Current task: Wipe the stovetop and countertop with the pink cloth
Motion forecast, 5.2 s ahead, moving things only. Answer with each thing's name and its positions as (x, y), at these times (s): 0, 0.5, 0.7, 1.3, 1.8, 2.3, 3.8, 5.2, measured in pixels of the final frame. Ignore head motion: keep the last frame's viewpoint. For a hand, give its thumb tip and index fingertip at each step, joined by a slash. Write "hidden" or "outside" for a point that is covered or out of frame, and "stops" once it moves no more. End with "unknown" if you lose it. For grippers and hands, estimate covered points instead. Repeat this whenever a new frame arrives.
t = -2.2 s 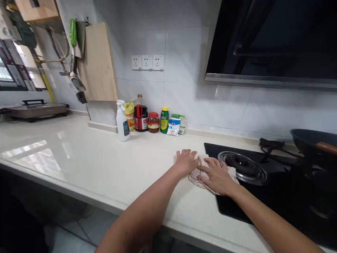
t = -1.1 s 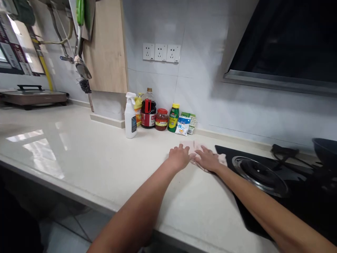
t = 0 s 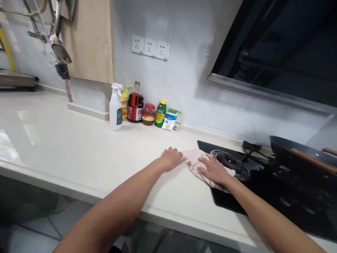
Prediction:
pink cloth: (203, 167) (196, 147) (194, 144) (191, 167) (211, 190) (206, 164) (227, 181) hidden
left hand: (187, 158)/(182, 160) (185, 158)/(180, 161) (185, 161)/(180, 162) (182, 150)/(180, 148) (185, 156)/(182, 158) (188, 163)/(183, 162) (186, 167)/(182, 162) (186, 168)/(183, 162)
right hand: (199, 168)/(199, 159) (192, 147)/(193, 143) (190, 143)/(190, 140) (179, 166)/(178, 156) (211, 193)/(206, 187) (203, 163)/(202, 158) (224, 182)/(220, 175) unknown

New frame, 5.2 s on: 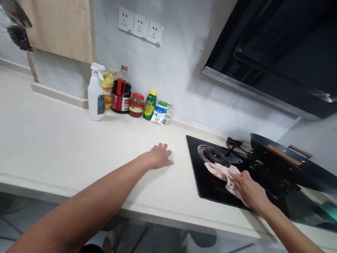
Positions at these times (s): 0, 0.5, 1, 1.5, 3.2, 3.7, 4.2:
pink cloth: hidden (232, 174) (223, 160) (216, 149) (233, 169) (215, 157) (198, 146)

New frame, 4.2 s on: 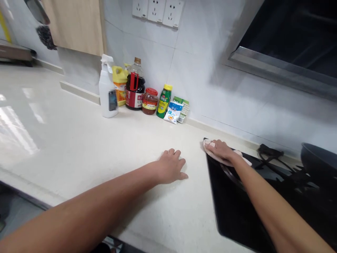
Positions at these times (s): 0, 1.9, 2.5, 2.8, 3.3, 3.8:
pink cloth: (220, 153) hidden (238, 189) (269, 199) (237, 196) (210, 148)

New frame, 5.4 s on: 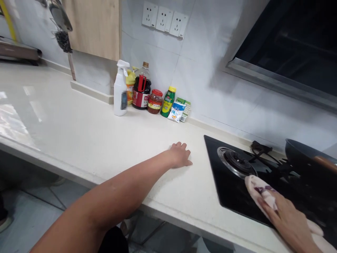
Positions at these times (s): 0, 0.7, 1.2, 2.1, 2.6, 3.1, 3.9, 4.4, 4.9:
pink cloth: (271, 202) (205, 153) (200, 137) (218, 196) (234, 201) (273, 214) (217, 192) (208, 172) (200, 140)
left hand: (193, 163)/(188, 157) (187, 158)/(188, 155) (185, 160)/(186, 156) (218, 188)/(208, 170) (234, 223)/(236, 197) outside/(292, 224) (216, 209)/(213, 186) (213, 184)/(206, 166) (207, 146)/(199, 138)
right hand: (263, 201)/(261, 194) (198, 153)/(200, 150) (193, 135)/(197, 135) (215, 207)/(200, 181) (245, 157)/(238, 156) (254, 159)/(247, 158) (240, 165)/(234, 166) (222, 156)/(218, 158) (214, 157)/(211, 151)

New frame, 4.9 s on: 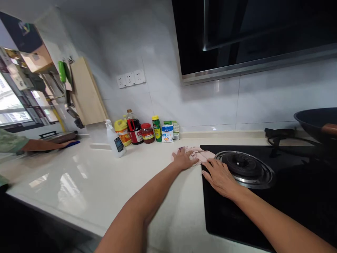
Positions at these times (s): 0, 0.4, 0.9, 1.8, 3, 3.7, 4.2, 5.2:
pink cloth: (192, 155) (182, 146) (188, 172) (178, 166) (165, 187) (157, 161) (177, 146) (177, 228)
left hand: (199, 160)/(192, 152) (187, 148)/(180, 144) (197, 183)/(191, 169) (180, 171)/(177, 162) (160, 196)/(160, 182) (158, 164)/(155, 158) (180, 147)/(173, 144) outside/(172, 228)
right hand: (204, 171)/(202, 164) (205, 172)/(204, 170) (208, 164)/(206, 160) (200, 179)/(199, 177) (200, 181)/(200, 181) (200, 181)/(200, 180) (198, 179)/(197, 175) (205, 172)/(204, 166)

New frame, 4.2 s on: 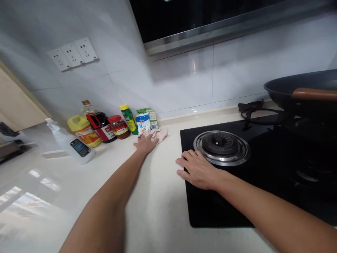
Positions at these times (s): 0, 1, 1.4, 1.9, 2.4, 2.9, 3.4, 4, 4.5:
pink cloth: (155, 137) (158, 237) (112, 202) (156, 211) (138, 181) (131, 161) (131, 162) (130, 163) (133, 165)
left hand: (159, 138)/(151, 135) outside/(152, 239) (109, 210)/(105, 196) (160, 229)/(156, 202) (136, 188)/(133, 176) (133, 162)/(130, 157) unknown
right hand: (178, 171)/(178, 166) (186, 161)/(184, 154) (185, 163)/(185, 158) (185, 165)/(184, 160) (183, 167)/(183, 162) (182, 168)/(182, 163) (181, 167)/(181, 160) (183, 169)/(182, 163) (184, 170)/(183, 163)

